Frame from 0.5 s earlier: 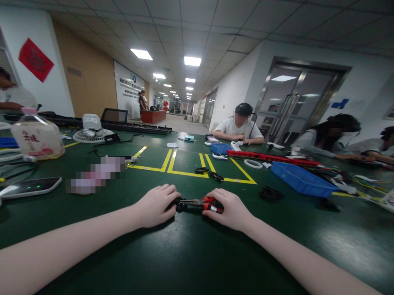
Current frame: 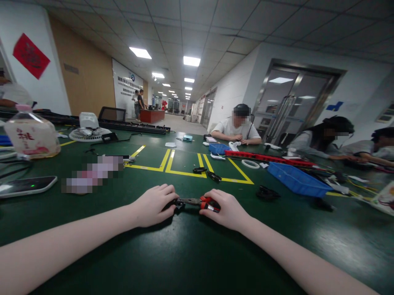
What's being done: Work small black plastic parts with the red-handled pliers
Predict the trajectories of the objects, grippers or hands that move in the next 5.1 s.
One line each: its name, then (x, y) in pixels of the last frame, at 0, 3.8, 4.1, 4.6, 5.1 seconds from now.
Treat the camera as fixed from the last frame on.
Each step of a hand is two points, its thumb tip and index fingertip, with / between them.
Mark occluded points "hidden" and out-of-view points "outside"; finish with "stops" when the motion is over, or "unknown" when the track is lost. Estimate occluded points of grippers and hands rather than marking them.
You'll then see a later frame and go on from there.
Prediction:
small black plastic part: (177, 203) hidden (172, 207) (169, 201) (169, 202)
left hand: (175, 205)/(179, 201) (241, 202)/(237, 193) (230, 192)/(216, 192) (176, 203)/(176, 189) (173, 208)/(175, 199)
right hand: (201, 212)/(204, 201) (196, 208)/(197, 195) (198, 211)/(198, 193) (198, 211)/(200, 199) (198, 211)/(199, 198)

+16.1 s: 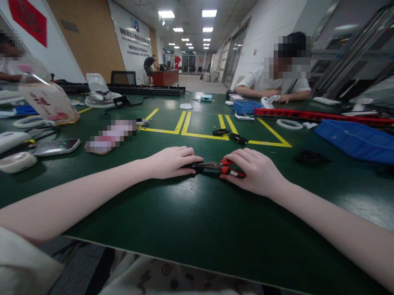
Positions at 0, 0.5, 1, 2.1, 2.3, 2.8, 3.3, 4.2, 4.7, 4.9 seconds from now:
left hand: (194, 171)/(202, 160) (194, 172)/(200, 162) (195, 171)/(200, 162) (195, 169)/(199, 162) (194, 170)/(200, 162) (194, 171)/(198, 165) (188, 156)/(198, 148) (196, 179)/(202, 154) (200, 188)/(197, 164) (202, 192)/(199, 168)

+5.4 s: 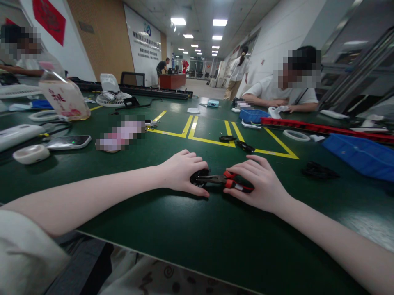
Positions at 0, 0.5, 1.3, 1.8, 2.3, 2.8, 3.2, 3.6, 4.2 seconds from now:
left hand: (208, 197)/(206, 172) (208, 196)/(205, 172) (205, 192)/(207, 171) (198, 197)/(211, 165) (199, 197)/(212, 169) (205, 198)/(204, 169) (207, 197)/(204, 170) (206, 196)/(214, 166) (205, 198)/(209, 170)
right hand: (226, 188)/(227, 173) (225, 187)/(228, 173) (229, 183)/(228, 170) (231, 185)/(227, 168) (231, 182)/(230, 167) (228, 184)/(228, 168) (225, 185)/(227, 170) (225, 187)/(227, 172) (230, 185)/(226, 172)

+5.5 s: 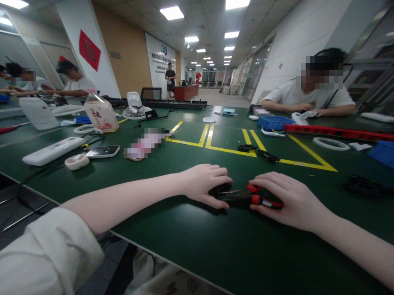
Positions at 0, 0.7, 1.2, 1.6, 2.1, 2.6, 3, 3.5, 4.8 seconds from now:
left hand: (227, 209)/(232, 184) (226, 211)/(234, 185) (225, 201)/(239, 173) (225, 197)/(230, 179) (227, 197)/(235, 182) (226, 196)/(235, 181) (227, 197)/(235, 179) (226, 197)/(229, 185) (226, 198)/(228, 186)
right hand: (254, 202)/(250, 184) (254, 203)/(250, 184) (254, 201)/(252, 182) (253, 198)/(254, 179) stops

